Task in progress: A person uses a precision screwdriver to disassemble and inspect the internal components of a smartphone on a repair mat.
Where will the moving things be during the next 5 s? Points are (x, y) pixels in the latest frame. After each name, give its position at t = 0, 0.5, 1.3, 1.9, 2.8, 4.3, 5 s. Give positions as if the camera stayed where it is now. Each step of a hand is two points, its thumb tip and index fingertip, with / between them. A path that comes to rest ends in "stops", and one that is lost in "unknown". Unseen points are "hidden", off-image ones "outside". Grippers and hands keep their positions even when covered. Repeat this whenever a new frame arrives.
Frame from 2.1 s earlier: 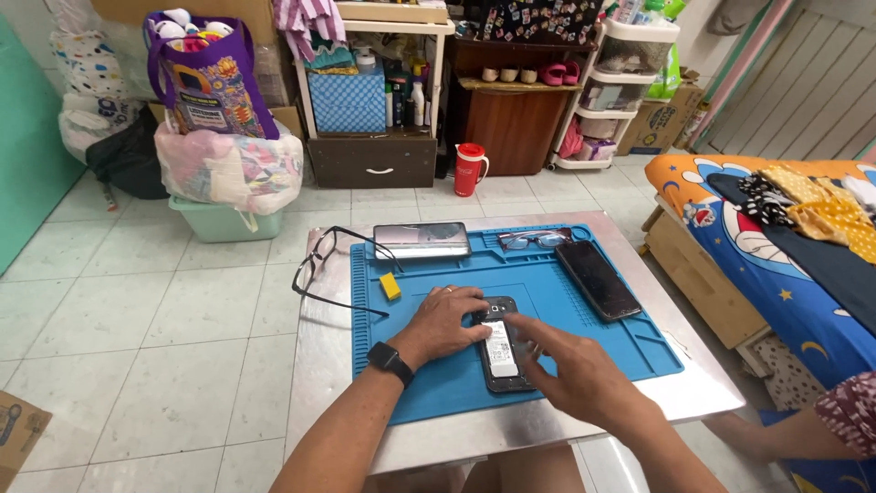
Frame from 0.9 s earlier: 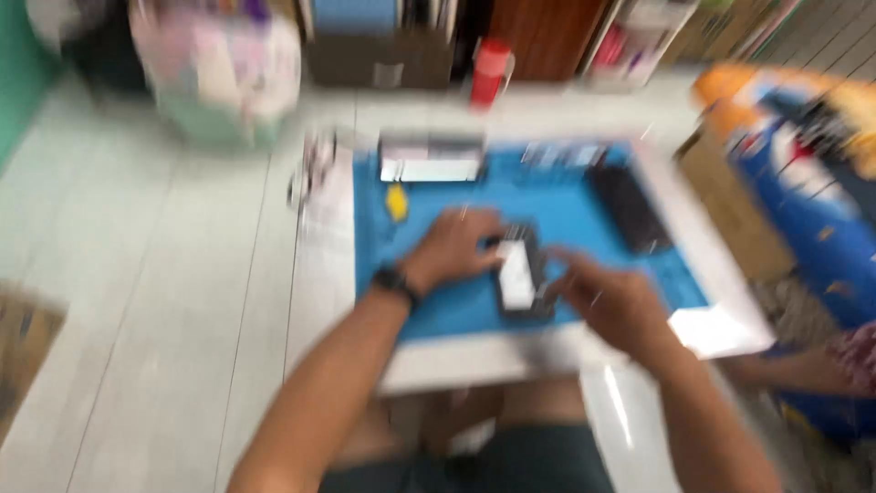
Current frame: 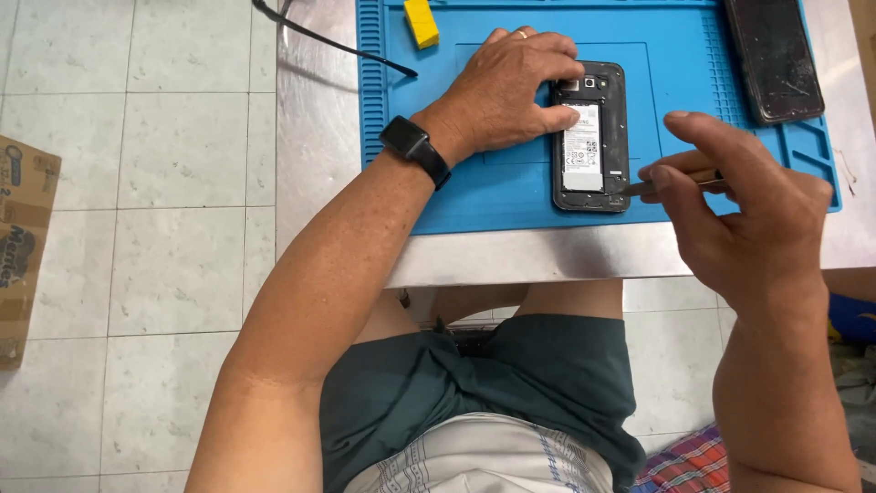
gold precision screwdriver: (673, 182) (668, 182) (656, 169) (648, 171) (636, 175) (632, 188) (649, 182)
right hand: (658, 171)/(677, 127) (648, 173)/(663, 131) (643, 170)/(641, 120) (632, 178)/(619, 123) (633, 144)/(627, 126) (611, 179)/(599, 129) (623, 173)/(617, 123)

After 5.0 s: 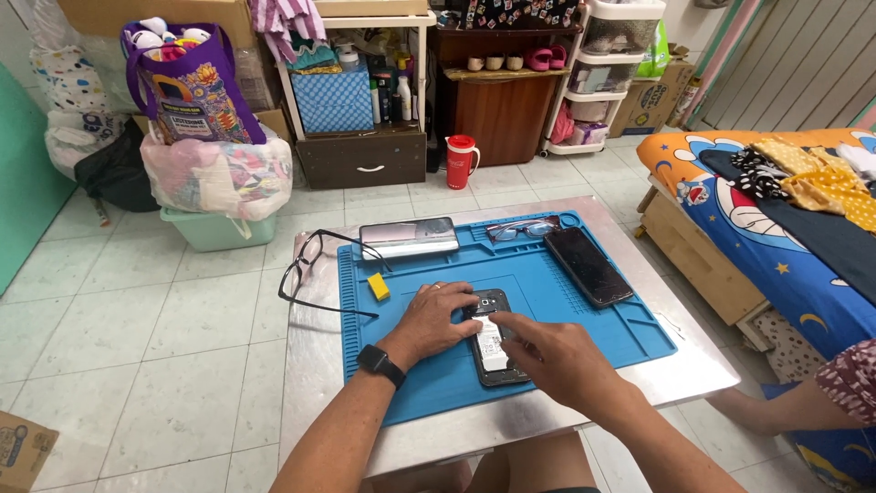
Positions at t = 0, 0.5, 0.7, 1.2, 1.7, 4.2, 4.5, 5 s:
gold precision screwdriver: (523, 349) (525, 351) (520, 347) (515, 358) (518, 350) hidden (576, 384) (519, 368)
right hand: (506, 347)/(491, 319) (511, 352)/(489, 315) (506, 345)/(489, 306) (502, 335)/(495, 340) (503, 345)/(489, 313) unknown

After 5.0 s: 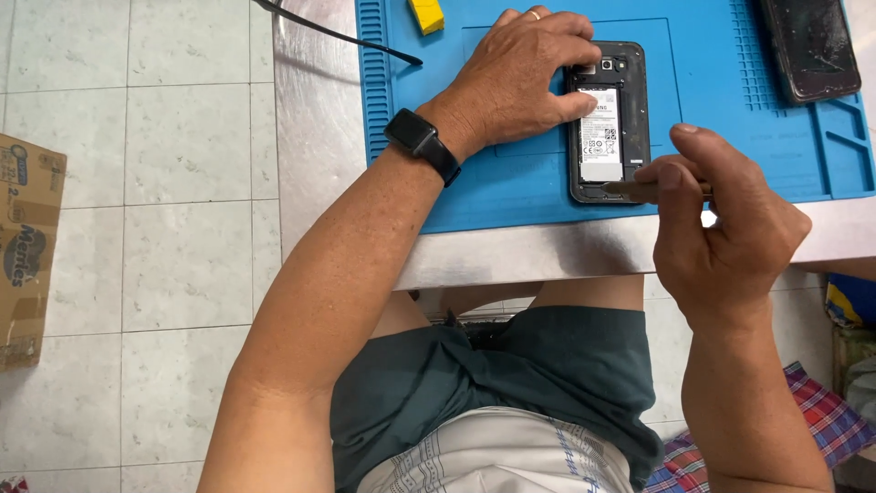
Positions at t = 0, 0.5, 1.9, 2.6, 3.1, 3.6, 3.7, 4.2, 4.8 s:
gold precision screwdriver: (660, 189) (657, 190) (617, 160) hidden hidden (635, 186) (629, 194) hidden hidden
right hand: (677, 168)/(684, 138) (671, 166)/(674, 139) (633, 129)/(597, 105) (629, 141)/(607, 127) (602, 152)/(587, 129) (609, 169)/(567, 128) (602, 168)/(569, 124) (626, 158)/(588, 125) (604, 169)/(589, 100)

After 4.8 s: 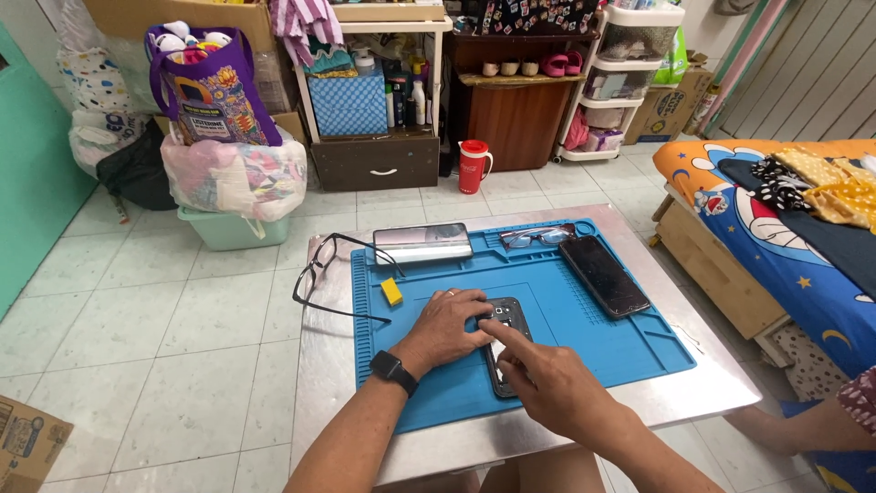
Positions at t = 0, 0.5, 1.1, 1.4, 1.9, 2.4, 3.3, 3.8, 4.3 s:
gold precision screwdriver: hidden hidden hidden (514, 359) (513, 360) (513, 361) (520, 354) (551, 327) (513, 274)
left hand: (491, 331)/(493, 310) (493, 331)/(493, 309) (489, 332)/(492, 308) (492, 330)/(493, 311) (493, 331)/(493, 309) (493, 333)/(494, 312) (484, 312)/(495, 309) (477, 303)/(490, 299) (473, 306)/(469, 307)
right hand: (505, 365)/(482, 327) (504, 359)/(489, 339) (492, 362)/(479, 337) (497, 361)/(487, 334) (503, 369)/(482, 339) (503, 369)/(484, 334) (513, 363)/(499, 326) (540, 332)/(538, 301) (521, 248)/(520, 248)

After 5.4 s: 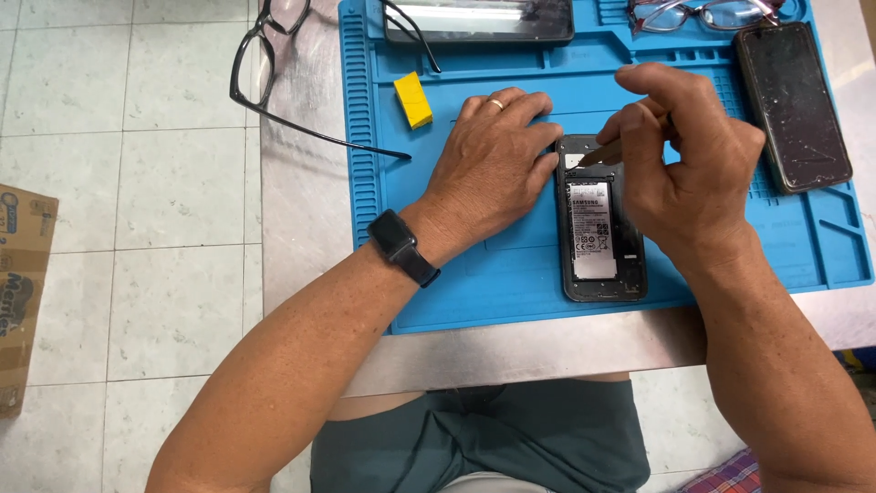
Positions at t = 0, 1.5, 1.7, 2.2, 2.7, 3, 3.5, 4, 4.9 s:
right hand: (640, 102)/(623, 82) (587, 120)/(562, 76) (597, 111)/(585, 67) (592, 127)/(569, 73) (591, 130)/(566, 83) (603, 116)/(584, 77) (601, 140)/(570, 83) (597, 128)/(577, 77) (602, 137)/(583, 71)

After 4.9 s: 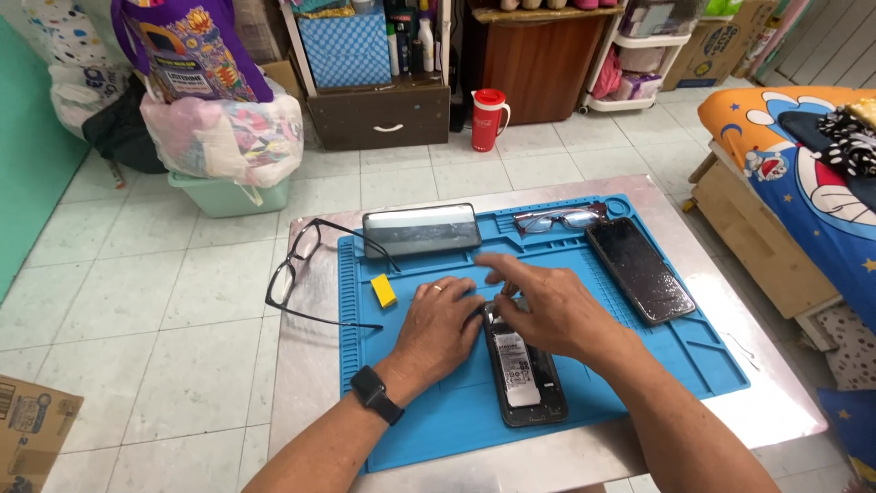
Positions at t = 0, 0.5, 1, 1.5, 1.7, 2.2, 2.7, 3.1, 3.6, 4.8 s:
gold precision screwdriver: hidden hidden hidden (502, 302) (500, 301) (502, 299) (504, 293) (506, 292) (506, 287) (520, 278)
right hand: (497, 298)/(473, 264) (493, 298)/(469, 272) (495, 298)/(472, 267) (494, 300)/(478, 270) (500, 304)/(480, 280) (502, 301)/(484, 276) (504, 298)/(488, 270) (496, 293)/(488, 271) (492, 289)/(491, 266) (514, 265)/(506, 250)

